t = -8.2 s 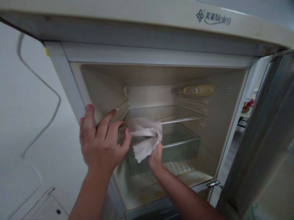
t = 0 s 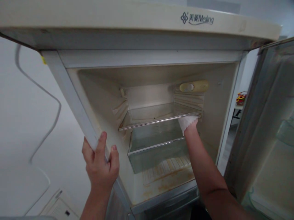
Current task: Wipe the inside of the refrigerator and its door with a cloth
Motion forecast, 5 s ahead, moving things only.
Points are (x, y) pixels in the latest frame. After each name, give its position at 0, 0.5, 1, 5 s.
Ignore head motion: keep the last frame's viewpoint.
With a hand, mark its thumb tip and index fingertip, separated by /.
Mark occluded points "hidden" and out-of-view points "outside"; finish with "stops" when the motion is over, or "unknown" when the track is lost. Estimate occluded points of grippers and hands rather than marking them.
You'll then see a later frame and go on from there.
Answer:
white cleaning cloth: (187, 123) (169, 126) (136, 134) hidden
left hand: (117, 148)/(104, 134) (116, 148)/(103, 134) (116, 148)/(103, 134) (117, 152)/(99, 139)
right hand: (185, 109)/(183, 114) (172, 121)/(170, 119) (139, 130)/(132, 131) unknown

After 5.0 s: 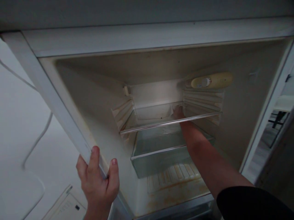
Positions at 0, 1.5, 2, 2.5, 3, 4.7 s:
white cleaning cloth: hidden (140, 119) (155, 117) (148, 118) (141, 119) (199, 117)

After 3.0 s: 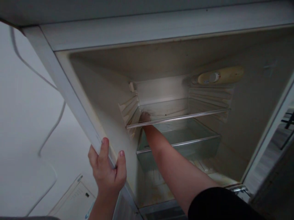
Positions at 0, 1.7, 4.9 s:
white cleaning cloth: (145, 116) (205, 114) (147, 149)
right hand: (140, 118)/(142, 116) (204, 117)/(196, 108) (139, 147)/(140, 141)

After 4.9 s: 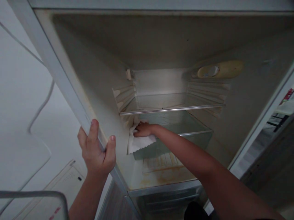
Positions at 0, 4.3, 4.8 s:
white cleaning cloth: (140, 140) (183, 128) (140, 136)
right hand: (132, 137)/(133, 131) (177, 123)/(187, 121) (133, 130)/(138, 125)

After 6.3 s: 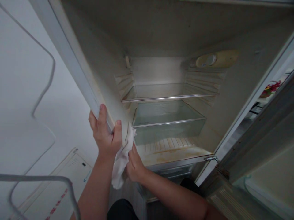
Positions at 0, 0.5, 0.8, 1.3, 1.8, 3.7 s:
white cleaning cloth: (124, 153) (125, 134) (128, 158) (136, 161) (137, 162) (180, 122)
right hand: (128, 156)/(124, 141) (117, 145)/(117, 125) (123, 167)/(127, 142) (136, 175)/(137, 156) (134, 166)/(136, 152) (175, 126)/(173, 120)

